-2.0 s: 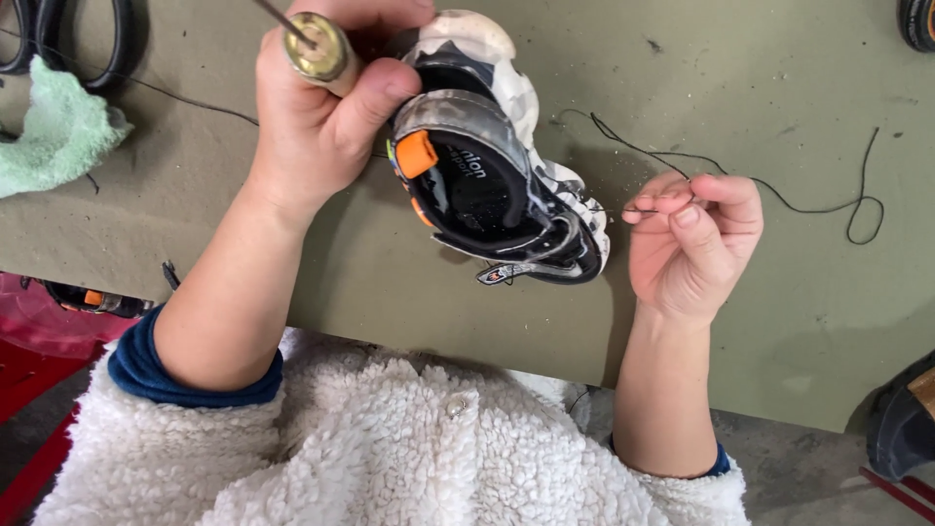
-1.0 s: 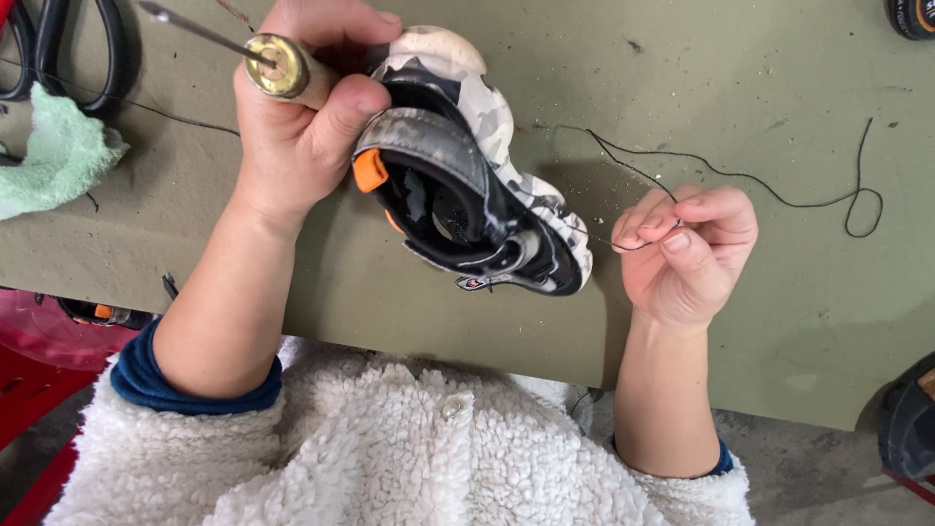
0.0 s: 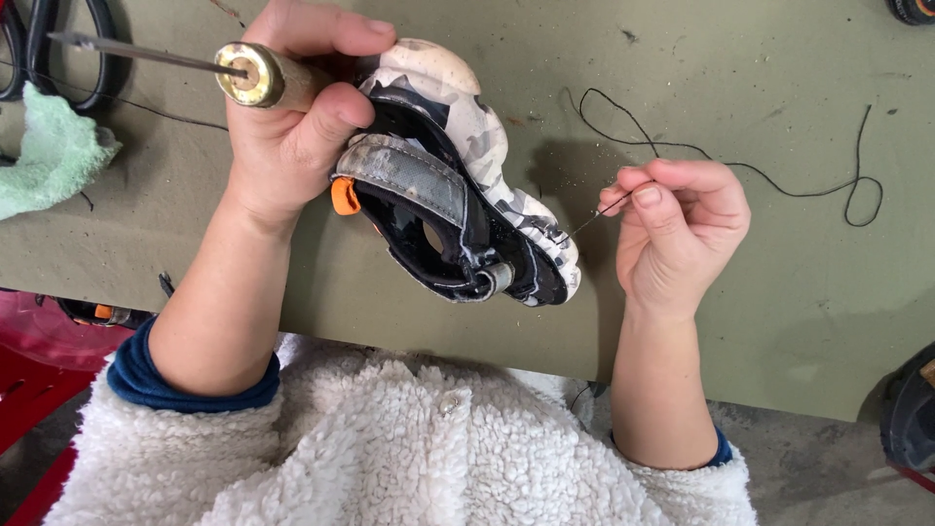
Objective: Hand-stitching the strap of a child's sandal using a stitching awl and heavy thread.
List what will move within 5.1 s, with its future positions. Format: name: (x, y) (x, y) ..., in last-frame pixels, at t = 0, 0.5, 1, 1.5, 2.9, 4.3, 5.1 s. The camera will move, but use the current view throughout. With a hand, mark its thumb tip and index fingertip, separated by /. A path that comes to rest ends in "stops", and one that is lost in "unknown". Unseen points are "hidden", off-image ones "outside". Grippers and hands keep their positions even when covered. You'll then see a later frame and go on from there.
child's black sandal with camouflage sole: (453, 178) (457, 173) (456, 173) (469, 148) (447, 143) (469, 199) (480, 203)
wooden-handled stitching awl: (251, 75) (249, 76) (253, 71) (290, 39) (222, 39) (311, 133) (316, 129)
long black thread: (698, 150) (706, 153) (703, 152) (685, 134) (718, 170) (683, 124) (712, 149)
left hand: (357, 106)/(365, 42) (356, 103)/(364, 37) (359, 98)/(366, 36) (373, 51)/(357, 50) (323, 20)/(330, 7) (426, 165)/(432, 70) (435, 173)/(440, 78)
right hand: (642, 184)/(658, 173) (555, 175)/(563, 169) (580, 166)/(589, 161) (666, 156)/(678, 153) (528, 247)/(636, 119) (694, 143)/(650, 204) (791, 51)/(784, 50)

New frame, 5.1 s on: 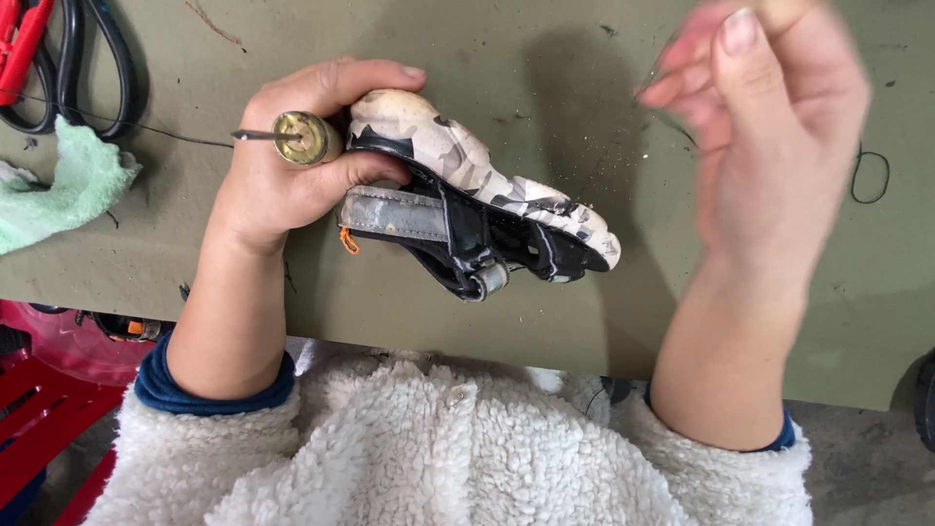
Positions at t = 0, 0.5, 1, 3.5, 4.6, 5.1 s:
child's black sandal with camouflage sole: (460, 197) (460, 192) (459, 185) (460, 186) (481, 142) (466, 145)
wooden-handled stitching awl: (301, 137) (307, 133) (309, 126) (306, 117) (336, 333) (103, 124)
long black thread: (679, 129) (715, 61) (723, 60) (730, 84) (707, 116) (733, 105)
left hand: (415, 171)/(413, 82) (415, 163)/(410, 75) (414, 158)/(408, 71) (403, 142)/(400, 64) (356, 278)/(367, 280) (242, 139)/(212, 37)
right hand: (739, 26)/(735, 27) (573, 194)/(580, 189) (581, 194)/(584, 188) (833, 70)/(776, 58) (562, 205)/(566, 176) (546, 230)/(559, 204)

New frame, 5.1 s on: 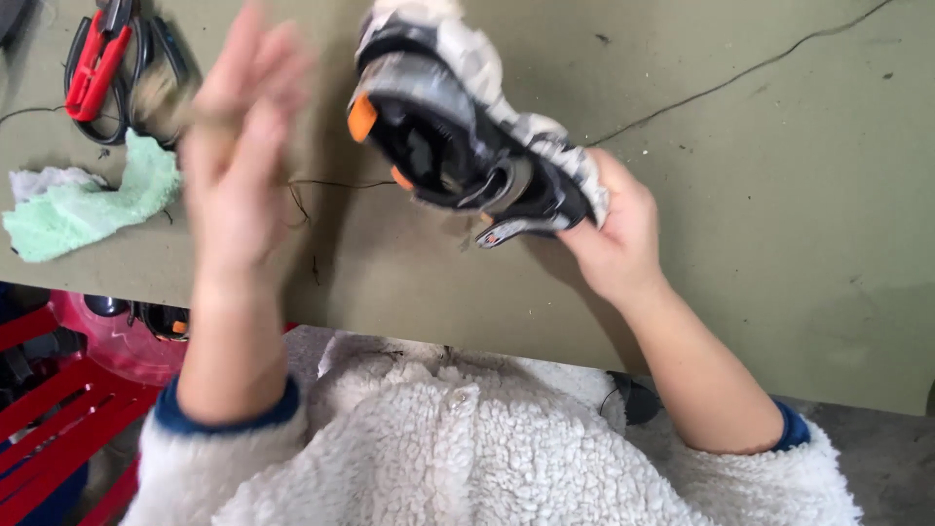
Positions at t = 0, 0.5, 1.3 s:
child's black sandal with camouflage sole: (470, 131) (464, 152) (473, 164)
wooden-handled stitching awl: (172, 105) (310, 38) (356, 80)
long black thread: (716, 88) (716, 88) (724, 33)
left hand: (279, 119)/(258, 39) (392, 96)/(409, 9) (431, 126)/(439, 57)
right hand: (545, 206)/(558, 184) (549, 229)/(533, 174) (613, 72)/(594, 107)

